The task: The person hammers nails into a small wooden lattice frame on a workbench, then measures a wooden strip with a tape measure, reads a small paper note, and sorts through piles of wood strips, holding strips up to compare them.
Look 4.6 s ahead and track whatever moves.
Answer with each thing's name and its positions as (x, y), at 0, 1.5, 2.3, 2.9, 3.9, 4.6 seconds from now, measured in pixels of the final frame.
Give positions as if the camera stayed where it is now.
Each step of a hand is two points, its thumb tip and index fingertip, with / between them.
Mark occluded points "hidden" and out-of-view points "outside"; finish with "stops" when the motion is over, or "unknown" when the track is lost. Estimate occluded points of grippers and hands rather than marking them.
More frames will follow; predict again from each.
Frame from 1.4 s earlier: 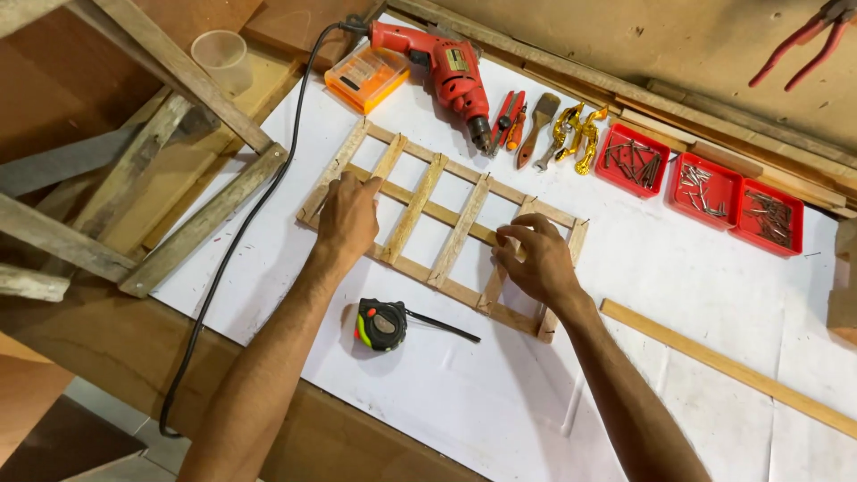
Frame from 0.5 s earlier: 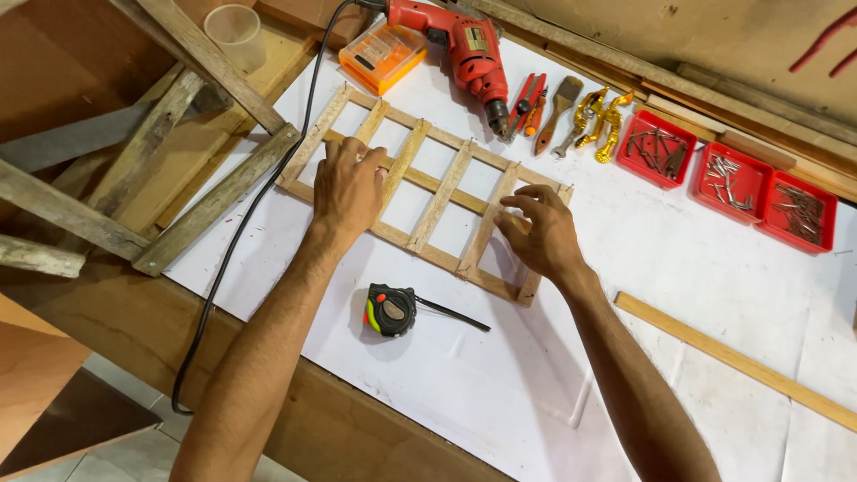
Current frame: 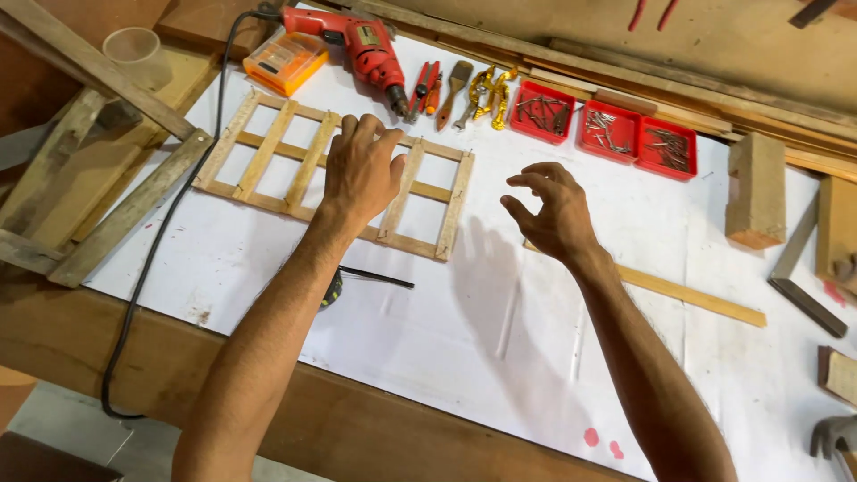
long light wooden strip: (643, 281) (639, 273) (711, 231) (756, 261) (694, 284) (689, 307)
left hand: (403, 161)/(399, 135) (594, 262)/(593, 245) (687, 200)/(728, 193) (777, 260)/(780, 202) (712, 273)/(702, 246) (664, 281)/(670, 248)
right hand: (504, 201)/(510, 181) (706, 300)/(709, 281) (756, 342)/(775, 329) (757, 324)/(733, 315) (713, 316)/(714, 301) (683, 300)/(697, 269)

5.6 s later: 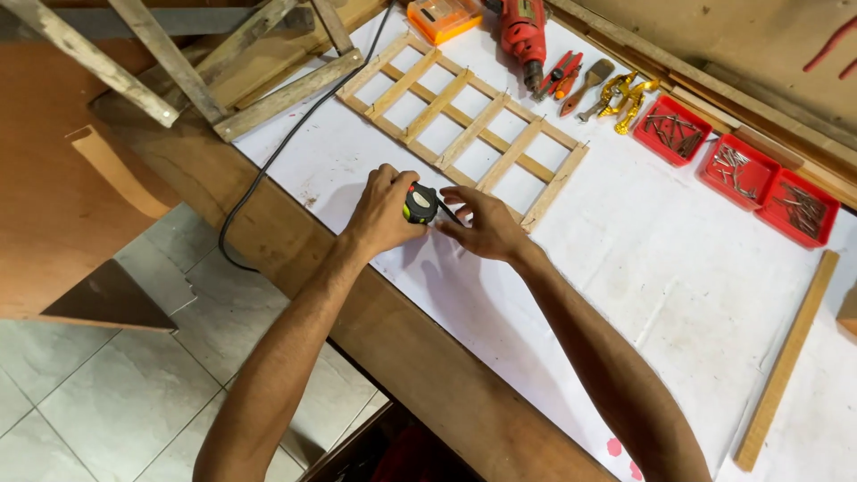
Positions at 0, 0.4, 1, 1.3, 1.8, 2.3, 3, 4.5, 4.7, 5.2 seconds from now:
long light wooden strip: (790, 355) (790, 355) (790, 355) (790, 355) (800, 371) (711, 333) (680, 291) (654, 294) stops
black and green tape measure: (419, 205) (554, 220) outside outside outside outside outside (706, 298) (697, 292) (740, 334)
left hand: (423, 231)/(415, 178) (557, 253)/(565, 186) outside outside (814, 417)/(781, 379) (704, 352)/(700, 329) (686, 299)/(694, 275) (644, 266)/(643, 255) (624, 246)/(621, 242) (578, 214)/(576, 218)
right hand: (438, 229)/(443, 194) (564, 209)/(564, 188) (853, 410)/outside outside (844, 460)/outside (794, 384)/(824, 355) (770, 346)/(777, 332) (680, 294)/(676, 282) (677, 296)/(673, 285) (717, 325)/(707, 321)

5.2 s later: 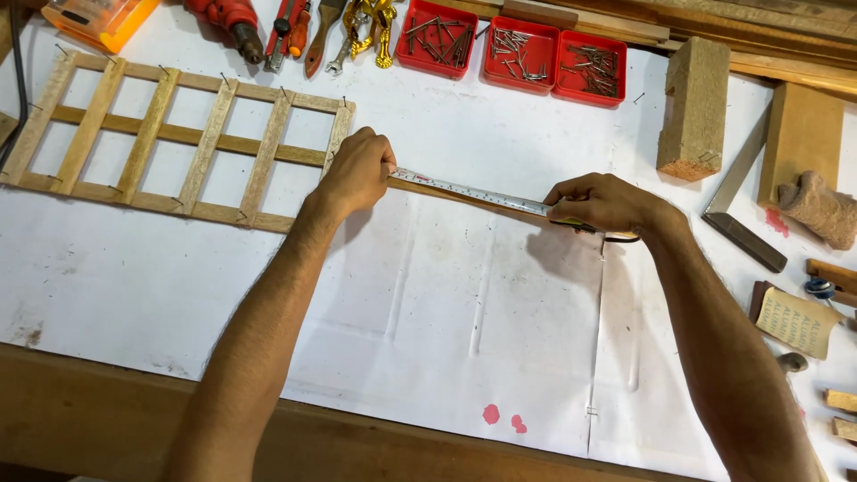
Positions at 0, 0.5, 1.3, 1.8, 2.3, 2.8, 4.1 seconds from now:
black and green tape measure: (573, 217) (622, 227) (628, 219) (625, 223) (729, 243) (714, 255) (650, 312)
left hand: (388, 168)/(387, 172) (396, 165)/(389, 162) (392, 173)/(387, 169) (522, 200)/(513, 199) (530, 200)/(522, 199) (530, 199)/(522, 197) (558, 304)/(575, 253)
right hand: (553, 217)/(548, 214) (600, 221)/(598, 217) (609, 227)/(607, 220) (609, 232)/(608, 218) (702, 252)/(705, 231) (695, 258)/(703, 238) (629, 331)/(660, 266)

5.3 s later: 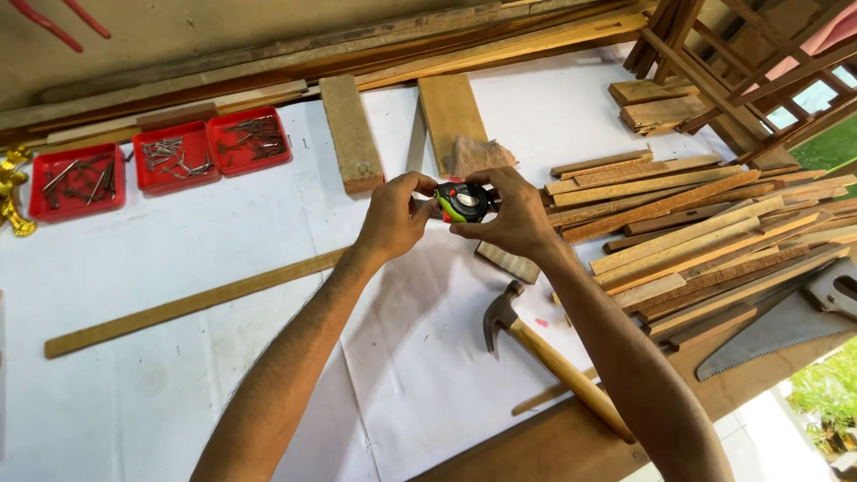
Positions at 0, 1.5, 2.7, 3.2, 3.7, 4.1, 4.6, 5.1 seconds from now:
long light wooden strip: (221, 293) (221, 293) (253, 278) (255, 276) (234, 275) stops
black and green tape measure: (462, 202) (477, 184) stops
left hand: (438, 202)/(434, 188) (147, 324)/(136, 289) (155, 343)/(104, 303) (157, 341)/(100, 296) (287, 282)/(265, 238) (540, 244)/(541, 201) (577, 187)/(570, 166) (567, 192)/(557, 182)
right hand: (456, 232)/(469, 181) (270, 292)/(271, 260) (256, 272)/(254, 263) (269, 279)/(263, 265) (419, 261)/(417, 241) (667, 266)/(675, 221) (686, 206)/(685, 189) (607, 213)/(612, 197)

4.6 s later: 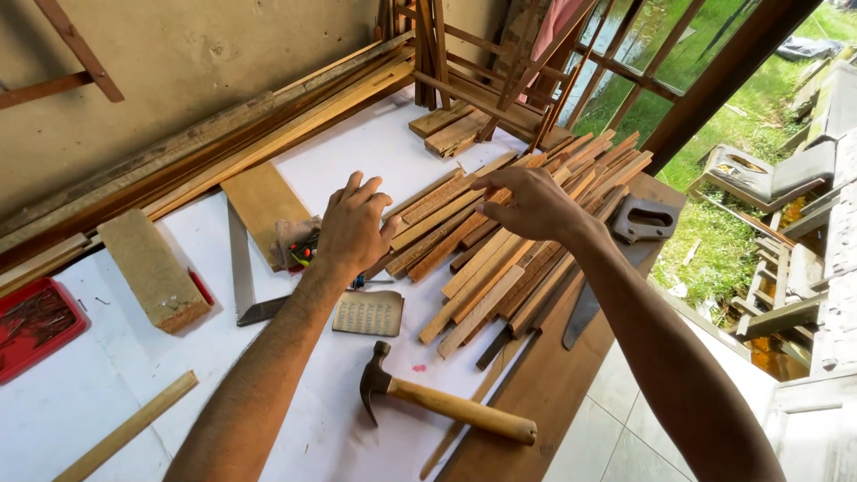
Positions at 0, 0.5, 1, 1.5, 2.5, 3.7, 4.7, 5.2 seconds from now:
short brown wooden strip: hidden (441, 205) (428, 208) (421, 219) (114, 422) outside outside outside
left hand: (397, 220)/(386, 204) (409, 220)/(398, 214) (406, 213)/(399, 216) (363, 246)/(357, 251) outside outside outside outside
right hand: (477, 208)/(475, 192) (446, 226)/(447, 209) (452, 234)/(451, 208) (472, 195)/(465, 201) (169, 396)/(168, 394) outside outside outside

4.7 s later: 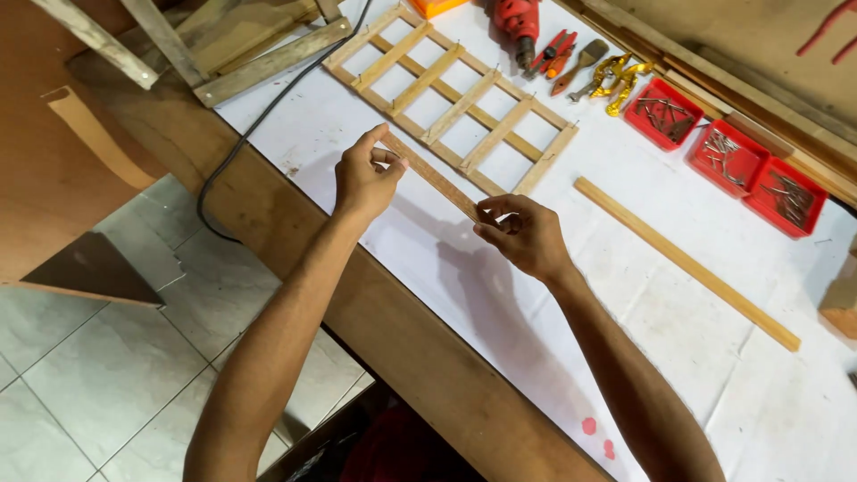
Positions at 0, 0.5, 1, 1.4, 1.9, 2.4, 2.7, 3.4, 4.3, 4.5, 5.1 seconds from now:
long light wooden strip: (684, 262) (684, 262) (684, 262) (684, 262) (660, 271) (762, 242) (847, 303) (756, 371) (769, 366) (785, 369) (771, 366)
short brown wooden strip: (431, 175) (418, 184) (405, 195) (405, 195) (405, 195) (405, 195) (405, 195) (405, 195) (405, 195) (405, 195) hidden
left hand: (405, 164)/(385, 126) (390, 168)/(372, 141) (471, 163)/(474, 136) (636, 225)/(644, 213) (662, 257)/(664, 246) (786, 254)/(830, 239) outside (787, 369)/(790, 342) (793, 360)/(796, 335) (825, 363)/(828, 342) outside
right hand: (479, 227)/(482, 207) (458, 211)/(457, 200) (522, 212)/(525, 199) (677, 272)/(680, 268) (715, 310)/(731, 299) (784, 346)/(796, 345) (842, 391)/(839, 384) (768, 396)/(796, 382) (779, 376)/(803, 364) (800, 387)/(837, 380) outside

